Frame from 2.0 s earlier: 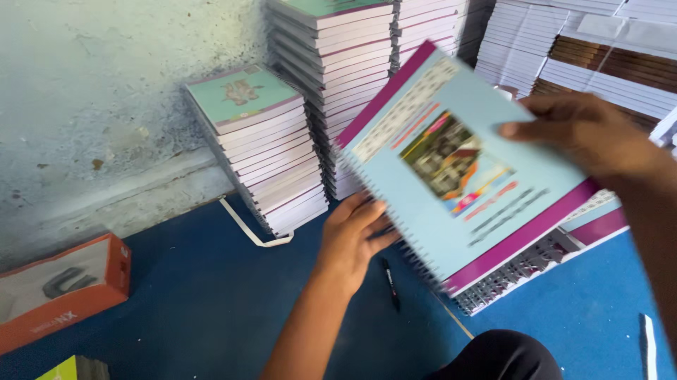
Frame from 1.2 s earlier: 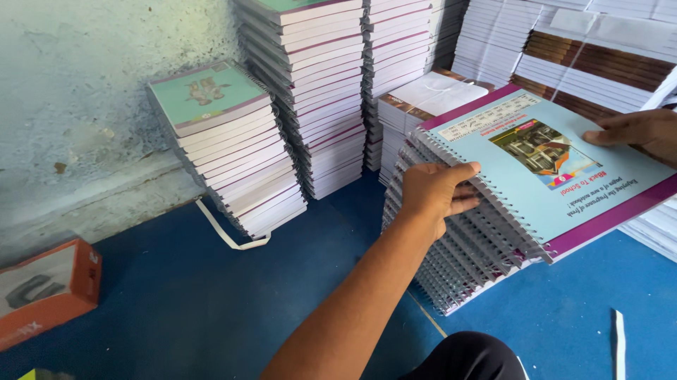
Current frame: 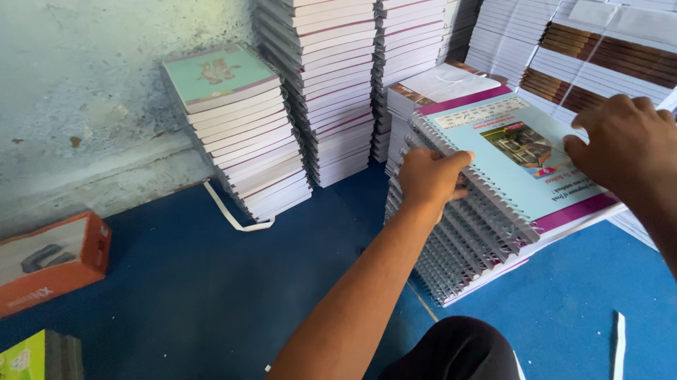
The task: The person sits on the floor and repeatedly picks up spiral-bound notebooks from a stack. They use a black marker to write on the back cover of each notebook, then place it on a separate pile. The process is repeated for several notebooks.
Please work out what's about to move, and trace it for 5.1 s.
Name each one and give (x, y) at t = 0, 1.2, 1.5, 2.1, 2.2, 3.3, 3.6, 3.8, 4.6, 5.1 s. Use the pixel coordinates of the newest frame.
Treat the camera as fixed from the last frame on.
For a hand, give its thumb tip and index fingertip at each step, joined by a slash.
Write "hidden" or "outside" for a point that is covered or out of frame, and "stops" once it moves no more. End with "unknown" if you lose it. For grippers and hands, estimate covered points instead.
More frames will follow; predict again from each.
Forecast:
light blue spiral notebook: (520, 158) (510, 163) (505, 159) (446, 132) (443, 128) (360, 97) stops
left hand: (470, 155)/(463, 160) (471, 157)/(449, 159) (468, 154)/(445, 160) (459, 157)/(441, 162) (457, 158)/(438, 165) (273, 202)/(277, 208) (213, 222)/(218, 228) (194, 218)/(200, 225) (177, 204)/(188, 211) (185, 192)/(194, 199)
right hand: (574, 147)/(589, 136) (563, 141)/(570, 143) (559, 156)/(564, 161) (450, 173)/(458, 175) (442, 175)/(449, 177) (381, 140)/(392, 136) (319, 99)/(335, 99) (276, 81)/(293, 86) (257, 72)/(269, 81) (266, 91)/(273, 96)

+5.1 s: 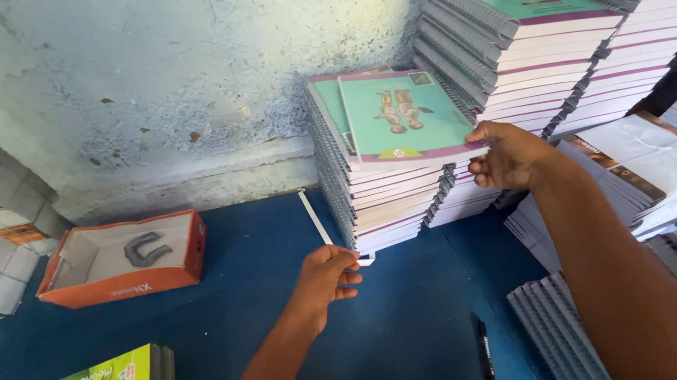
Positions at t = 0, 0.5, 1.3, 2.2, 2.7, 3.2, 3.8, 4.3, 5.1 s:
teal spiral notebook with purple bands: (407, 116) (416, 128) (446, 171) (446, 320) (373, 317) (361, 332) (357, 336) (358, 338) (350, 337)
black marker: (486, 349) (486, 349) (486, 349) (486, 349) (486, 349) (486, 349) (486, 349) (486, 349) (464, 330)
left hand: (354, 254)/(356, 259) (363, 258)/(362, 263) (384, 213)/(382, 156) (400, 337)/(411, 322) (349, 326)/(341, 305) (337, 322)/(325, 300) (333, 322)/(327, 311) (330, 328)/(318, 313) (322, 326)/(309, 314)
right hand: (468, 138)/(465, 141) (473, 153)/(467, 156) (516, 196)/(496, 193) (523, 269)/(492, 312) (463, 290)/(412, 299) (403, 317)/(403, 298) (399, 314)/(409, 303) (466, 330)/(484, 328) (465, 324)/(465, 337)

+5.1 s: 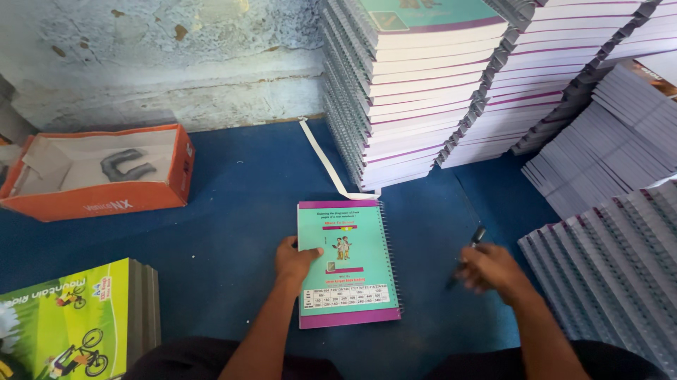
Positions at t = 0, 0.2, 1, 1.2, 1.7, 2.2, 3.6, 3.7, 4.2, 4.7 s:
teal spiral notebook with purple bands: (347, 263) (346, 262) (343, 260) (343, 260) (344, 260) (344, 260) (342, 260) (342, 260) (340, 261) (307, 245)
black marker: (465, 256) (439, 260) (398, 289) (398, 290) (395, 292) (397, 290) (441, 238) (445, 250) stops
left hand: (320, 250)/(305, 239) (320, 250)/(305, 239) (319, 249)/(305, 238) (319, 249)/(304, 238) (319, 249)/(303, 237) (319, 249)/(304, 238) (316, 247)/(306, 240) (316, 247)/(305, 241) (311, 249)/(302, 244) (275, 231)/(269, 228)
right hand: (467, 252)/(465, 264) (437, 247)/(436, 259) (378, 292)/(374, 287) (376, 293)/(372, 288) (372, 295)/(368, 290) (375, 291)/(371, 288) (409, 247)/(424, 249) (391, 251)/(399, 253) (375, 254)/(384, 259) (341, 238)/(343, 233)

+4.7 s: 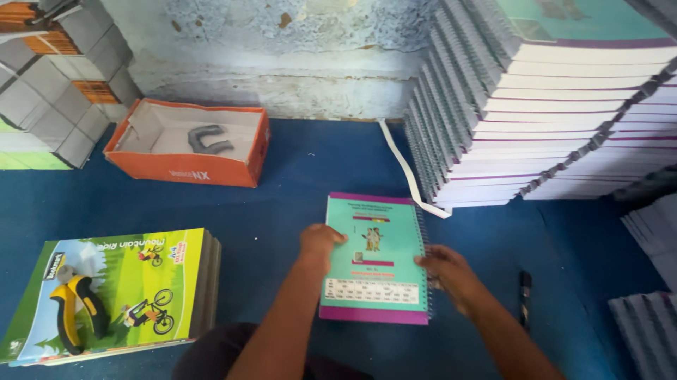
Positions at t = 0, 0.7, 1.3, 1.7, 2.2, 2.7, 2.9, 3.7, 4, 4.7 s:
teal spiral notebook with purple bands: (374, 255) (322, 205) (325, 207) (350, 220) stops
teal spiral notebook with purple bands: (577, 19) (577, 19) (577, 19) (577, 19) (577, 19) outside (568, 2) (568, 35) (580, 45) (566, 52)
left hand: (345, 235)/(338, 230) (297, 195)/(293, 187) (305, 202)/(283, 185) (327, 200)/(314, 182) (405, 161)/(387, 148) (528, 3)/(489, 29) (541, 19)/(508, 39) (559, 73)/(535, 86) (576, 90)/(549, 105) (483, 130)/(494, 142)
right hand: (418, 259)/(417, 252) (360, 211)/(367, 204) (376, 218)/(381, 209) (446, 264)/(446, 250) (461, 293)/(461, 269) (467, 291)/(465, 265) (468, 291)/(463, 266) (550, 230)/(603, 198) (594, 147)/(654, 65) outside

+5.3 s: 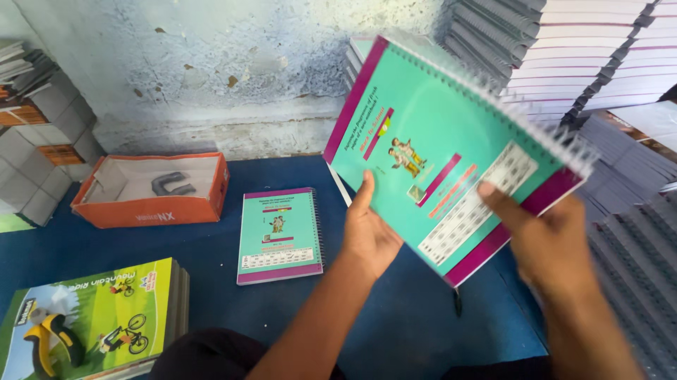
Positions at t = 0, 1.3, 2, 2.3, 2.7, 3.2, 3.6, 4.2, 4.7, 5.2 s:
teal spiral notebook with purple bands: (444, 164) (377, 277) (374, 291) (376, 291) stops
black marker: (457, 301) (457, 301) (449, 288) (453, 270) (448, 294) (433, 310) (425, 311) (421, 309) (422, 306) (446, 268)
left hand: (368, 176)/(399, 169) (356, 257)/(353, 249) (352, 271)/(352, 268) (354, 272)/(352, 270) (358, 279)/(344, 268) (359, 281)/(340, 271) (359, 281)/(340, 269) (359, 281)/(339, 269) (359, 281)/(339, 269) (356, 276)/(343, 268)
right hand: (487, 190)/(497, 162) (447, 298)/(456, 300) (444, 296)/(454, 306) (447, 277)/(447, 280) (440, 290)/(436, 301) (415, 314)/(411, 310) (407, 321)/(406, 318) (405, 321)/(404, 318) (410, 319)/(408, 317) (447, 281)/(452, 302)

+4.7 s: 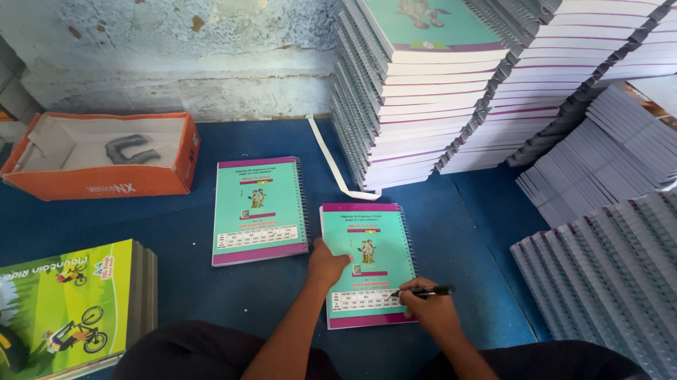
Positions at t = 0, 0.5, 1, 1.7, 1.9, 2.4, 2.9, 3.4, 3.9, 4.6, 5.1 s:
teal spiral notebook with purple bands: (370, 264) (371, 263) (371, 262) (364, 250) (367, 246) (350, 249) (352, 240) (337, 208) (291, 167) (248, 182) (246, 200)
black marker: (423, 292) (455, 254) (441, 275) (441, 285) stops
left hand: (349, 256)/(328, 243) (347, 251)/(332, 242) (349, 246)/(340, 242) (357, 233)/(344, 216) (367, 231)/(355, 208) (368, 241)/(365, 225) (358, 235)/(367, 217) (342, 216)/(346, 152) (237, 195)/(232, 194) (199, 183)/(195, 171) (205, 198)/(198, 188)
right hand: (403, 295)/(401, 293) (443, 256)/(447, 277) (437, 284)/(450, 293) (447, 264)/(471, 257) (459, 247)/(489, 227) (391, 237)/(379, 182) (373, 249)/(377, 225) (356, 216)/(354, 171) (300, 166)/(305, 141) (269, 178)/(281, 172) (266, 198)/(277, 194)

